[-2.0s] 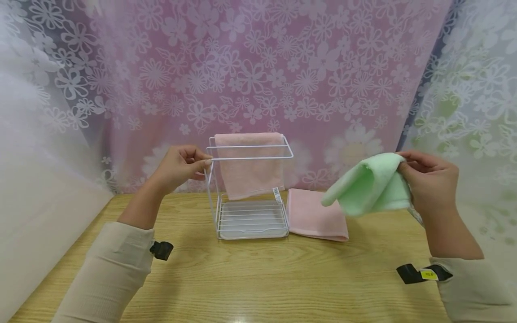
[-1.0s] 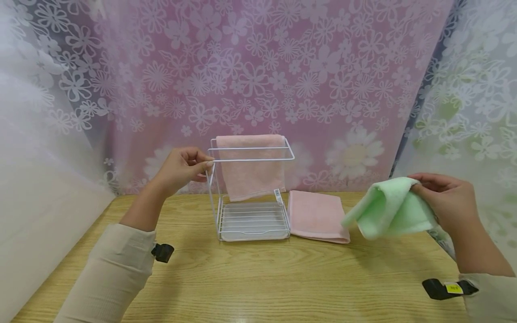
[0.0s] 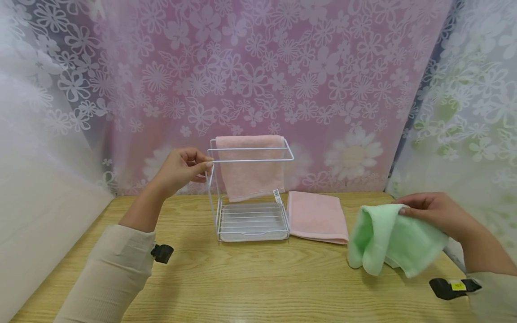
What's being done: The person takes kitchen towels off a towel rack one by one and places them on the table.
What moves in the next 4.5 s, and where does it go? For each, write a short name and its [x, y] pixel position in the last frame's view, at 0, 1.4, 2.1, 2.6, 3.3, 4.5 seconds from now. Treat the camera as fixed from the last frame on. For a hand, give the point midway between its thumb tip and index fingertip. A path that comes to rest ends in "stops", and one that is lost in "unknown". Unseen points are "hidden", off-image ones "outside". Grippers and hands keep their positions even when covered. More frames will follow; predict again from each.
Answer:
light green towel: [394, 239] [366, 216] [364, 223] stops
right hand: [400, 207] [371, 189] [371, 194] [367, 192] [354, 184] [332, 160]

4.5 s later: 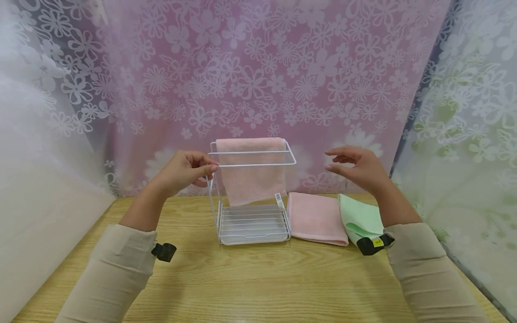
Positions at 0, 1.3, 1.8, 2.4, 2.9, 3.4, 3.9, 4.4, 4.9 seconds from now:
right hand: [331, 161] [293, 147] [283, 144] [269, 141] [259, 140] [254, 141] [253, 143] [255, 143] [256, 134]

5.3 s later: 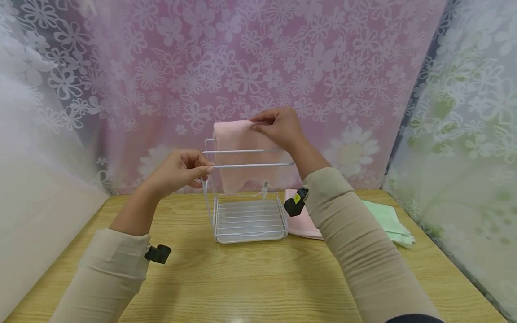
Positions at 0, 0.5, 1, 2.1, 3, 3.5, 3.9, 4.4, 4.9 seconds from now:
pink towel with white tag: [247, 156] [248, 154] [249, 151] [252, 148] [258, 146] [264, 147] [271, 149] [281, 153] [291, 157]
right hand: [256, 124] [258, 123] [263, 126] [275, 134] [292, 141] [300, 148] [312, 149] [329, 154] [343, 156]

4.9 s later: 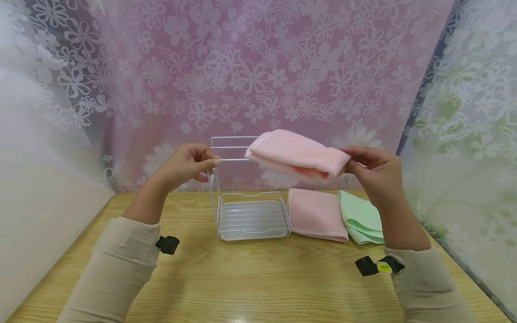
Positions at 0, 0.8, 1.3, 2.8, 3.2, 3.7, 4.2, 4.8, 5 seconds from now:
pink towel with white tag: [296, 155] [341, 155] [354, 177] [312, 230] [318, 236] [312, 235] [328, 254] [330, 263] [328, 261]
right hand: [348, 155] [387, 146] [394, 154] [341, 206] [337, 207] [339, 206] [359, 237] [363, 258] [359, 253]

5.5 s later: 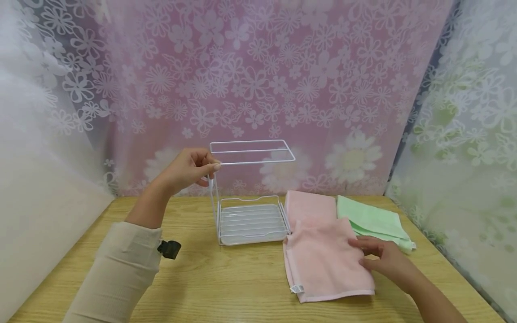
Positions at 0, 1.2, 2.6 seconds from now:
left hand: [225, 168] [224, 163] [206, 194]
right hand: [357, 250] [363, 258] [360, 235]

